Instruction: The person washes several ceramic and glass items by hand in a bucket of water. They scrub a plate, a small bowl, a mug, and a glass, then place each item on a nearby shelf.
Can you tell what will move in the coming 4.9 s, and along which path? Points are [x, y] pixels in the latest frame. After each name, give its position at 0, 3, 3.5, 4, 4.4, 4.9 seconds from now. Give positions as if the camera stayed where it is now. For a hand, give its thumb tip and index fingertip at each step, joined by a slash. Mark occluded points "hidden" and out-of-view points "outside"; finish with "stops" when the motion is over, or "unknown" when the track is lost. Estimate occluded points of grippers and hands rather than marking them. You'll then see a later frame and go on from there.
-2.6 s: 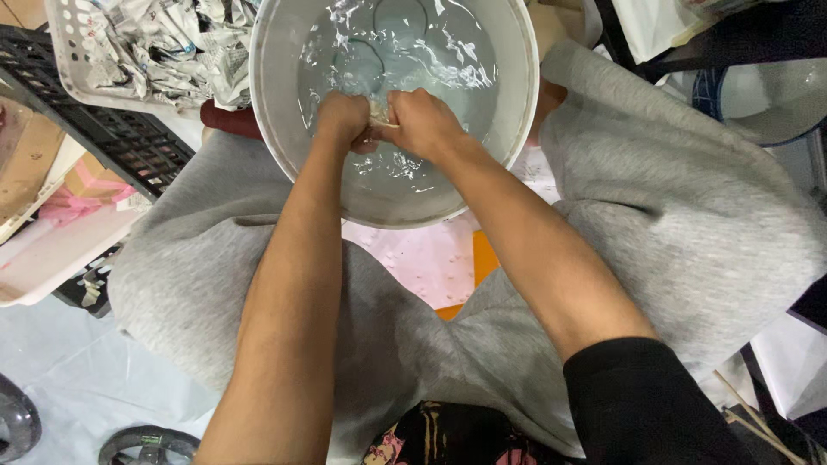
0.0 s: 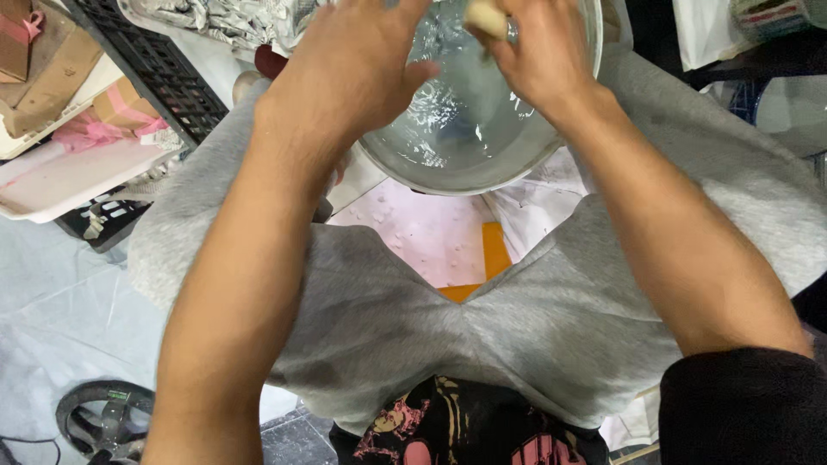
right hand: [482, 25]/[482, 15] outside unknown

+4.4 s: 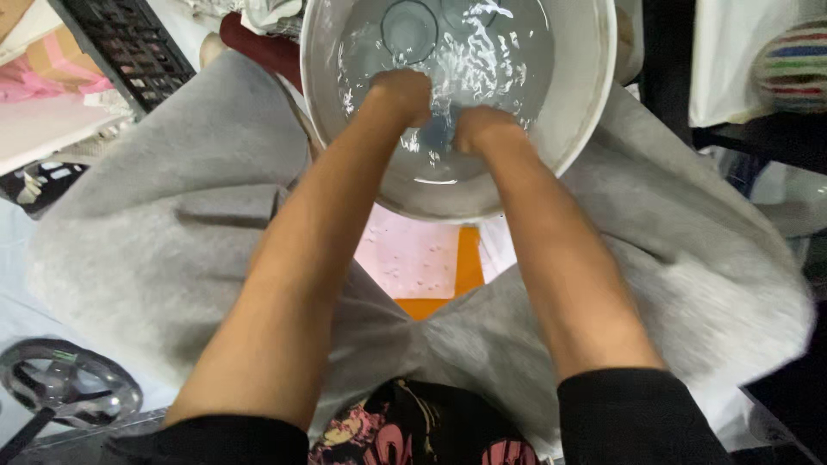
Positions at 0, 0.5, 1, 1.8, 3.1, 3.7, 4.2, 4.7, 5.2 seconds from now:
blue and white ceramic cup: [437, 132] hidden hidden [461, 59] [466, 46] [466, 34] [462, 21] [484, 52] [502, 50]
left hand: [412, 110]/[414, 100] [425, 137]/[420, 135] [438, 133]/[432, 134] [459, 121]/[475, 29] [438, 98]/[469, 9] [441, 102]/[484, 4] outside outside/[485, 23] outside/[527, 14]
right hand: [458, 140]/[465, 128] [422, 152]/[429, 135] [436, 159]/[442, 136] [476, 59]/[453, 30] [466, 101]/[447, 98] [431, 96]/[453, 78] [447, 33]/[481, 56] outside/[510, 2] outside

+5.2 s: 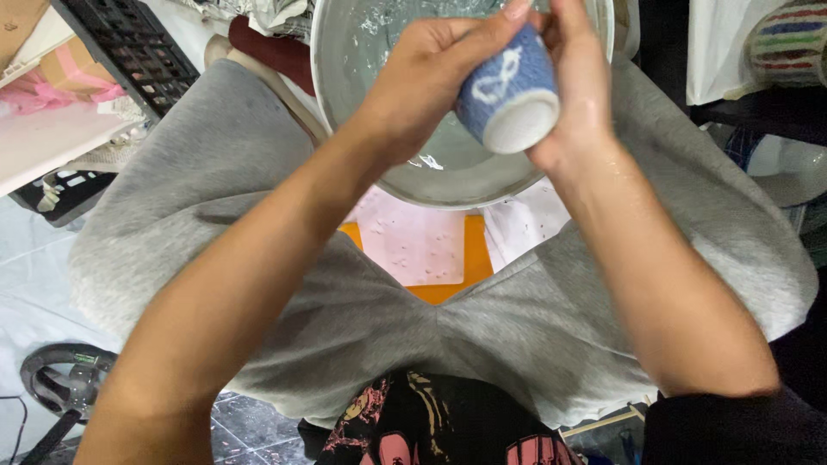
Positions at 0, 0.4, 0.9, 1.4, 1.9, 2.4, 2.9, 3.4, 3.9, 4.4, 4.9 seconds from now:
blue and white ceramic cup: [508, 85] [450, 59] [450, 52] [445, 46] [443, 82] [433, 86] [446, 77] [447, 68] [467, 60] [472, 70] [467, 77]
left hand: [512, 17]/[533, 50] outside outside/[433, 6] outside/[425, 5] [441, 16]/[443, 34] [432, 42]/[405, 56] [439, 32]/[459, 56] [426, 35]/[462, 48] [446, 19]/[479, 41] [464, 30]/[473, 69] [464, 38]/[475, 58]
right hand: outside/[519, 16] [479, 29]/outside [451, 50]/[449, 2] [443, 31]/[439, 6] [445, 47]/[457, 40] [435, 104]/[452, 54] [439, 123]/[449, 52] [448, 121]/[432, 110] [448, 115]/[443, 80] [439, 120]/[447, 90] [434, 117]/[454, 106]

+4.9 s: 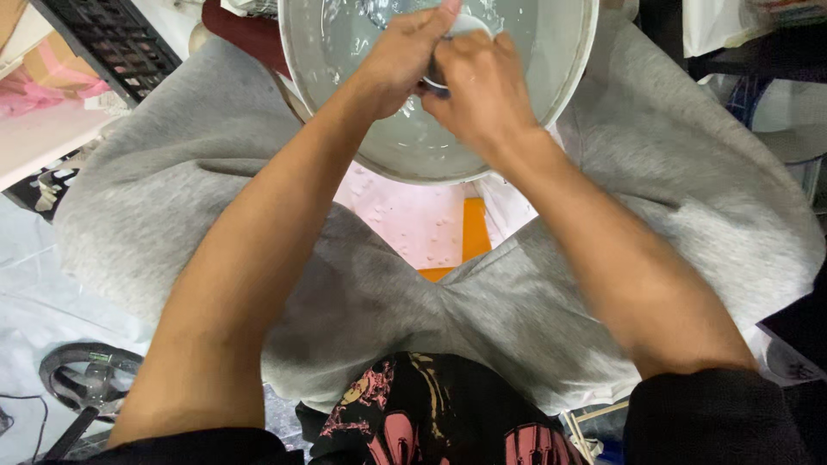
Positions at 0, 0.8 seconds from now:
blue and white ceramic cup: [455, 49] [432, 56]
left hand: [449, 9]/[463, 32] [418, 69]/[433, 30]
right hand: [424, 92]/[443, 79] [434, 110]/[455, 11]

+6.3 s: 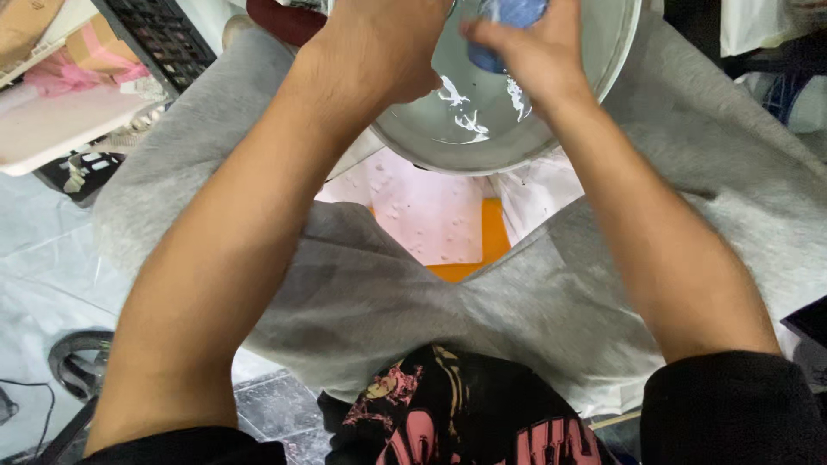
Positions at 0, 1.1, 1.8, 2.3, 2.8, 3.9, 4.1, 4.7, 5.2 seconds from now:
blue and white ceramic cup: [504, 28] [531, 63] [609, 20] outside [752, 61] outside outside stops
left hand: [429, 86]/[448, 4] [441, 84]/outside [626, 15]/outside outside [625, 15]/outside [473, 3]/outside [455, 45]/[445, 17] [432, 72]/[433, 48] [438, 69]/[436, 48]
right hand: [465, 42]/outside [531, 73]/[546, 14] [696, 34]/outside outside [771, 83]/[743, 87] outside [676, 33]/[688, 2] [519, 127]/[511, 109] [479, 138]/[485, 115]

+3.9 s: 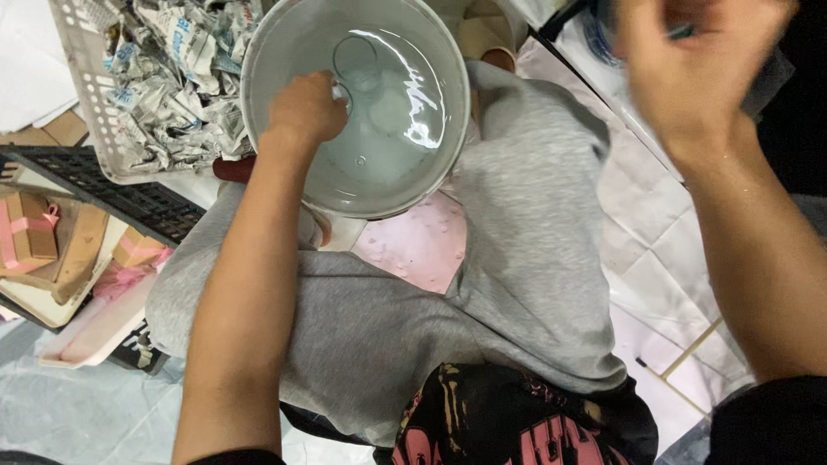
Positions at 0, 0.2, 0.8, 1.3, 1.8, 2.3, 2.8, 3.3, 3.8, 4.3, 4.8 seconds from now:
clear drinking glass: [341, 99] [341, 99] [341, 99] [341, 99] [342, 108] [309, 122] [294, 143] [315, 154] [321, 146] [314, 166] [310, 171]
left hand: [344, 103]/[332, 84] [356, 132]/[342, 116] [360, 154]/[356, 137] [363, 150]/[357, 136] [362, 140]/[360, 133] [354, 139]/[361, 141] [343, 130]/[350, 130] [364, 81]/[331, 58] [311, 66]/[330, 86] [330, 110]/[317, 123] [320, 113]/[308, 125]
right hand: outside/[614, 20] [428, 71]/[429, 48] [434, 164]/[425, 154] [411, 186]/[410, 166] [406, 181]/[403, 158] [383, 187]/[374, 88] [362, 177]/[355, 130] [376, 176]/[366, 130] [378, 174]/[376, 134] [379, 191]/[376, 137] [357, 201]/[362, 143]

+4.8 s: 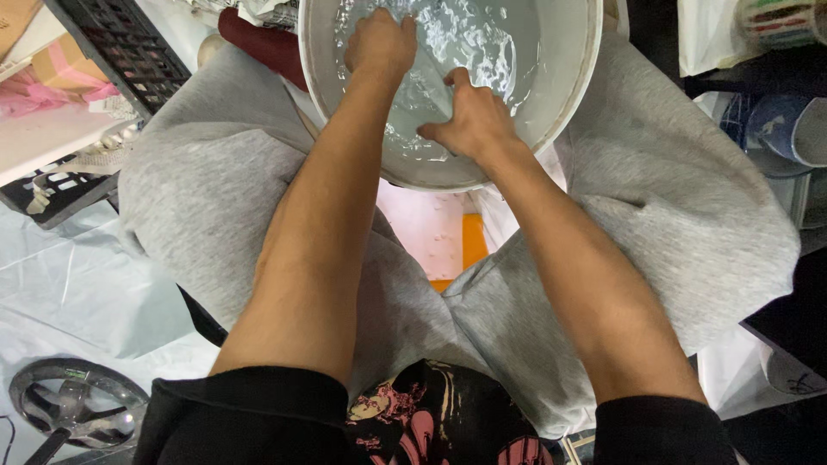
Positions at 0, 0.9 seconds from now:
clear drinking glass: [425, 81] [446, 44]
left hand: [410, 19]/[384, 23] [441, 0]/[447, 40]
right hand: [422, 137]/[453, 79] [444, 66]/[461, 19]

